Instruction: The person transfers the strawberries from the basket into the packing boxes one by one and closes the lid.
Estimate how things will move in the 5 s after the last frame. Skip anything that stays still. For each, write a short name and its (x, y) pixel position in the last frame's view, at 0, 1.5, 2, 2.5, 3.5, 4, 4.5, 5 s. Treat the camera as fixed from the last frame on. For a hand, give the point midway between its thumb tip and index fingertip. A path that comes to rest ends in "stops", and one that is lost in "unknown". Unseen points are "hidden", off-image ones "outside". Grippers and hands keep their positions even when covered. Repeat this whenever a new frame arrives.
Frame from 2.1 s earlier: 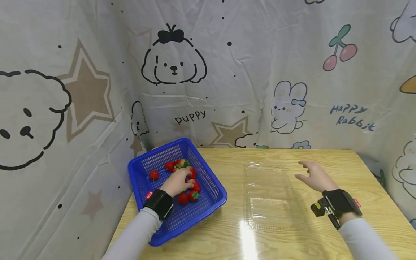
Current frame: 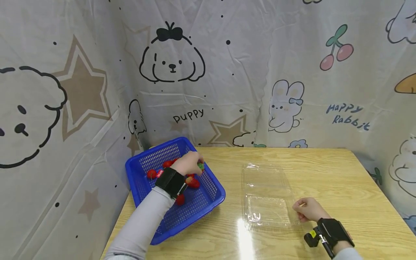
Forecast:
red strawberry: (200, 167) hidden hidden hidden (252, 205) stops
red strawberry: (193, 183) (193, 183) (193, 183) (193, 183) (193, 183) (196, 185) (198, 186) (204, 172)
left hand: (199, 167) (251, 202) (250, 204) (257, 199) (192, 159) (192, 183) (195, 184) (198, 174)

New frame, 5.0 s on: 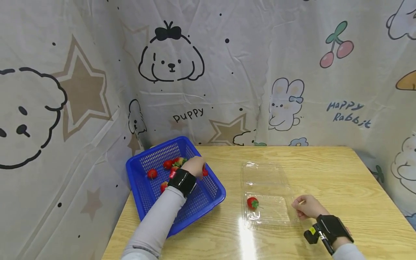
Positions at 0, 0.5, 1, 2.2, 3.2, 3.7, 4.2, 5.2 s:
red strawberry: (204, 171) (248, 167) (270, 192) (267, 208) (268, 203) stops
left hand: (198, 173) (243, 167) (264, 190) (261, 206) (201, 142) (157, 162) (156, 171) (162, 158)

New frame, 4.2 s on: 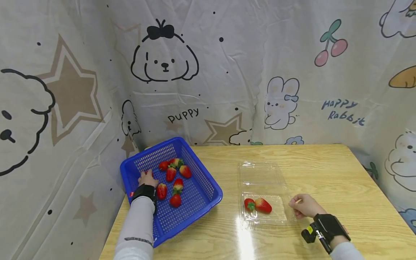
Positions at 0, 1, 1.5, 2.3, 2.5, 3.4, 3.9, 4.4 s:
red strawberry: hidden hidden (195, 130) (266, 186) (264, 200) (263, 211) stops
left hand: (151, 173) (157, 160) (197, 132) (263, 189) (263, 205) (259, 210) (260, 210) (253, 189)

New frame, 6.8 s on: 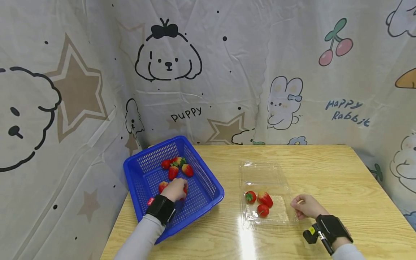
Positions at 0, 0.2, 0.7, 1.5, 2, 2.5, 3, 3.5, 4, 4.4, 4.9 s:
red strawberry: (185, 190) (187, 181) (215, 167) (257, 200) hidden hidden hidden (252, 209) stops
left hand: (182, 191) (187, 183) (216, 165) (254, 197) (254, 207) (255, 208) (254, 210) (251, 185) (214, 163) (189, 170) (184, 186)

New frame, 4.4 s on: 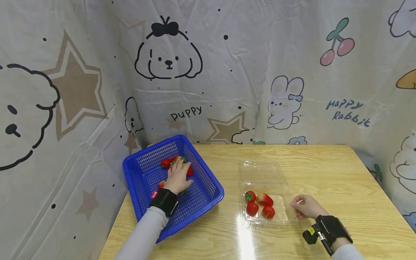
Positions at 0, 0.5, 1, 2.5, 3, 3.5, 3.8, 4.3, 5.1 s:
red strawberry: (183, 186) (184, 186) (185, 186) (253, 187) (260, 197) (263, 203) (263, 204) stops
left hand: (189, 170) (184, 186) (183, 187) (250, 191) (256, 201) (260, 206) (258, 207) (260, 200) (201, 153)

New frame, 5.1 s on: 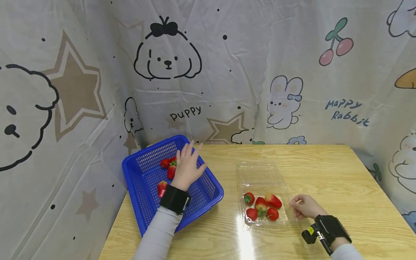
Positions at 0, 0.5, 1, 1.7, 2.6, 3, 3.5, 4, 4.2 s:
red strawberry: (162, 188) (163, 190) (165, 192) (166, 192) (206, 166) (242, 172) (259, 189) (263, 198) (265, 200)
left hand: (200, 153) (168, 173) (164, 182) (166, 185) (205, 163) (241, 171) (257, 188) (258, 196) (259, 198)

